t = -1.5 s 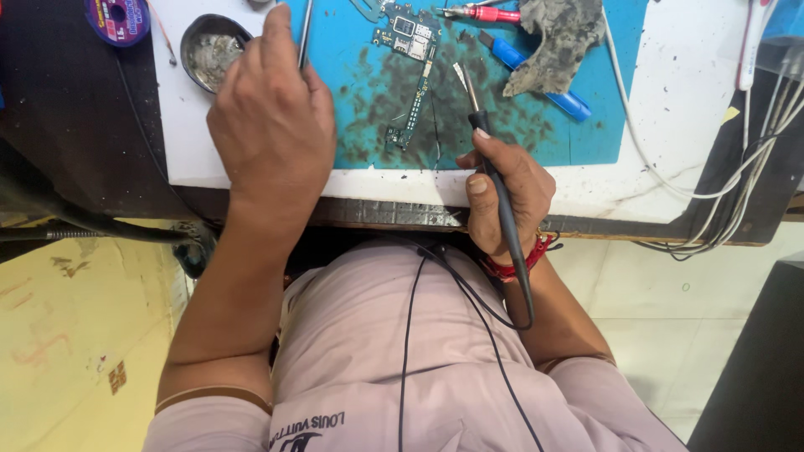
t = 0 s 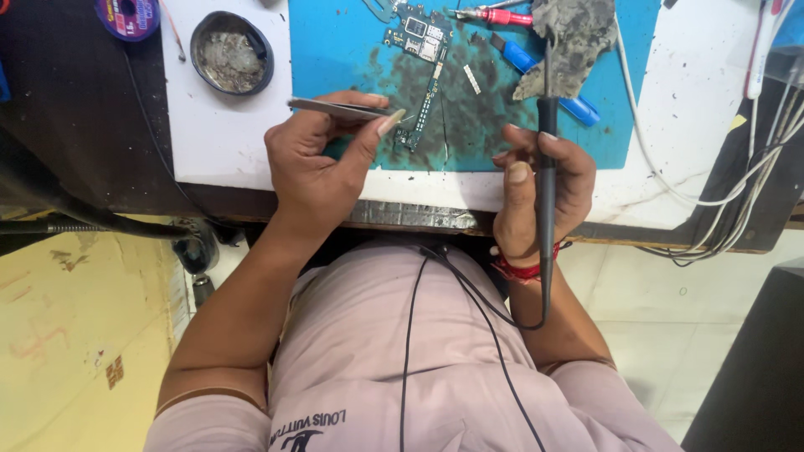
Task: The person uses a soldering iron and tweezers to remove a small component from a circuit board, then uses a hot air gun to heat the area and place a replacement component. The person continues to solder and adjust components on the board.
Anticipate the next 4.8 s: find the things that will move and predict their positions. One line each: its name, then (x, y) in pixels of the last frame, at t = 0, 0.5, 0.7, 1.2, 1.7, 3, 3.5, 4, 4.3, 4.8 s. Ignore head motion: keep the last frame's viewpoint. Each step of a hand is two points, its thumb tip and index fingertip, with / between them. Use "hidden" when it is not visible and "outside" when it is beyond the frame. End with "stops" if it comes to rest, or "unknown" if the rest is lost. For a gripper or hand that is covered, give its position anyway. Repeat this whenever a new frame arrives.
black-handled soldering iron: (546, 161) (534, 157) (528, 163) (483, 181) (474, 185) stops
metal tweezers: (345, 110) (367, 146) (349, 124) (355, 77) (364, 79) (362, 78) (352, 77) (363, 78) stops
left hand: (384, 120)/(378, 98) (388, 134)/(383, 124) (383, 119)/(377, 108) (396, 90)/(391, 81) (398, 91)/(390, 80) (397, 92)/(389, 78) (395, 91)/(387, 80) (401, 93)/(391, 82) stops
right hand: (519, 165)/(549, 137) (509, 167)/(532, 143) (527, 181)/(526, 131) (464, 164)/(484, 154) (455, 171)/(472, 164) (452, 171)/(466, 163) (455, 170)/(471, 163) (457, 172)/(475, 169) (455, 172)/(471, 169) (454, 175)/(466, 168)

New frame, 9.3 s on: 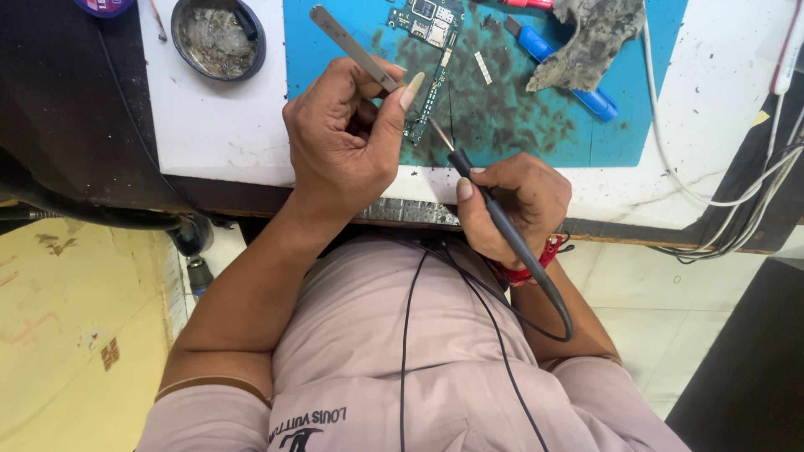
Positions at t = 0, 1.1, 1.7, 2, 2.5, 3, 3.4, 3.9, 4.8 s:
metal tweezers: (368, 63) (368, 65) (354, 69) (349, 76) (356, 75) (358, 78) (358, 78) (359, 78) (347, 71)

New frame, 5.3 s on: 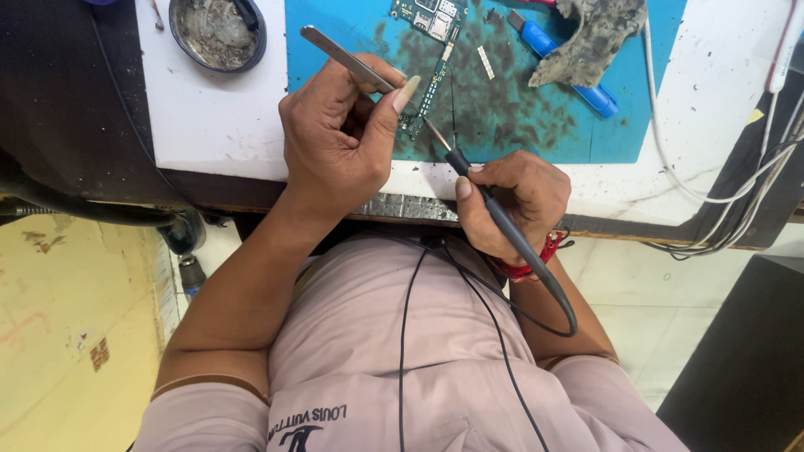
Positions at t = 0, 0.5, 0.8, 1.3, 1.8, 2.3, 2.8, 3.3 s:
metal tweezers: (361, 69) (360, 68) (358, 67) (355, 65) (363, 72) (365, 77) (359, 76) (375, 79)

